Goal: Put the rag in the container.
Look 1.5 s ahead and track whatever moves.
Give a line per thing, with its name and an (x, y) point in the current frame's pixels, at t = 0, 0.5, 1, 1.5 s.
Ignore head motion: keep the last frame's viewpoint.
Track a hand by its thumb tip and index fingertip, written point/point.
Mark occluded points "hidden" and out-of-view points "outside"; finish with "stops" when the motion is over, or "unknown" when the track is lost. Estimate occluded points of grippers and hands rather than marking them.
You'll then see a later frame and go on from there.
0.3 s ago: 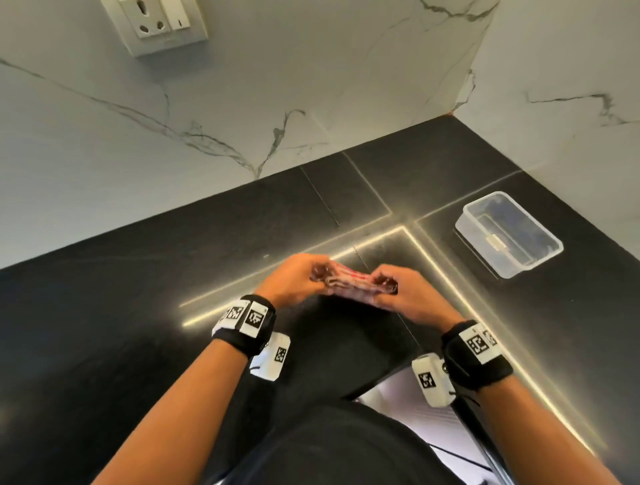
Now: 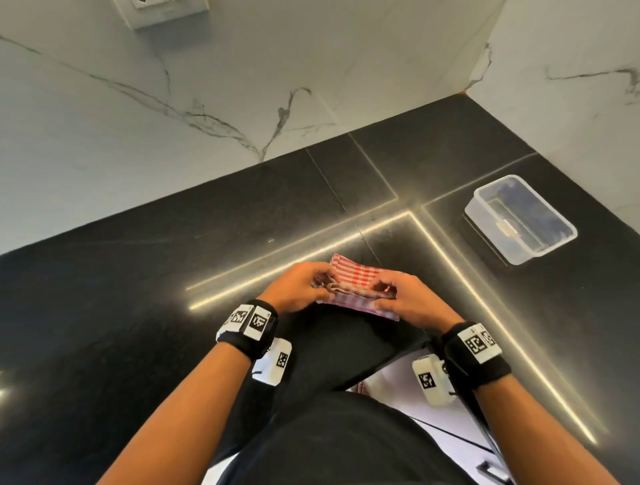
red and white checkered rag: (358, 287) (363, 282) (393, 261) (538, 208)
left hand: (330, 297)/(337, 284) (340, 272)/(342, 251) (367, 246)/(376, 237) (527, 179)/(531, 164)
right hand: (373, 307)/(367, 296) (382, 280)/(387, 264) (415, 269)/(416, 261) (565, 218)/(568, 214)

